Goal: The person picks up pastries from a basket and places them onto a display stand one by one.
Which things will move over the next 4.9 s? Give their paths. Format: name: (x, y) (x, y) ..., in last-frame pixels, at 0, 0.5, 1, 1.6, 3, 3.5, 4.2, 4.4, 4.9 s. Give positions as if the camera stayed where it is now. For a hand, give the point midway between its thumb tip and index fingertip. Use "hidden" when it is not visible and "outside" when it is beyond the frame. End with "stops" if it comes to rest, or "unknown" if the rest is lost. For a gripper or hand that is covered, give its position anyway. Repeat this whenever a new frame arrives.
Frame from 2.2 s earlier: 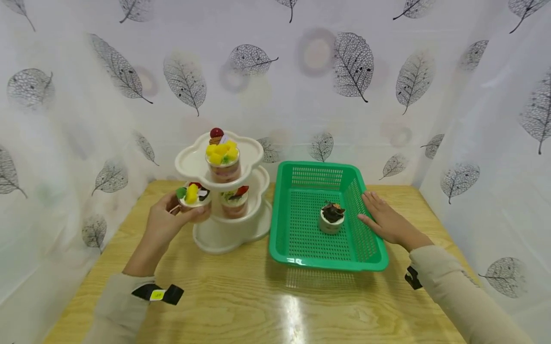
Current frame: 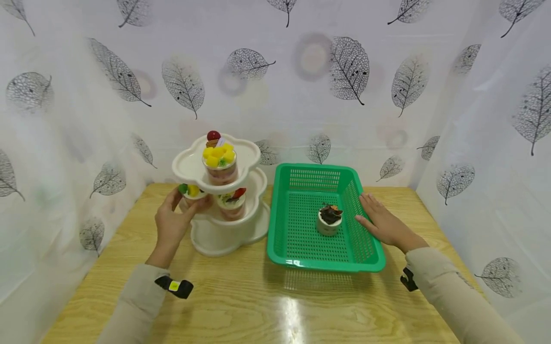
left hand: (191, 193) (190, 214) (235, 238) (313, 226) (332, 210) (331, 217) (329, 219) (330, 223) (332, 223)

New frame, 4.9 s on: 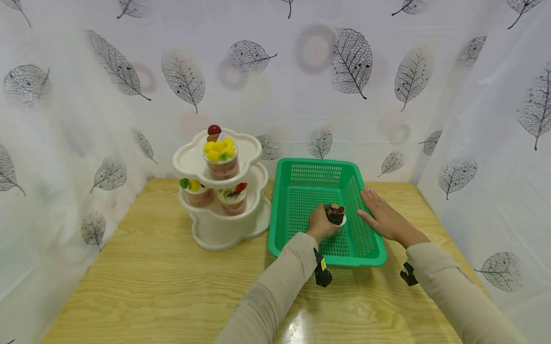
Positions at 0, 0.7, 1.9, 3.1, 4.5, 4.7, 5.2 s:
chocolate-topped dessert cup: (335, 217) (339, 219) (306, 206) (215, 236) (211, 227) stops
left hand: (333, 218) (339, 217) (304, 204) (212, 238) (208, 228) stops

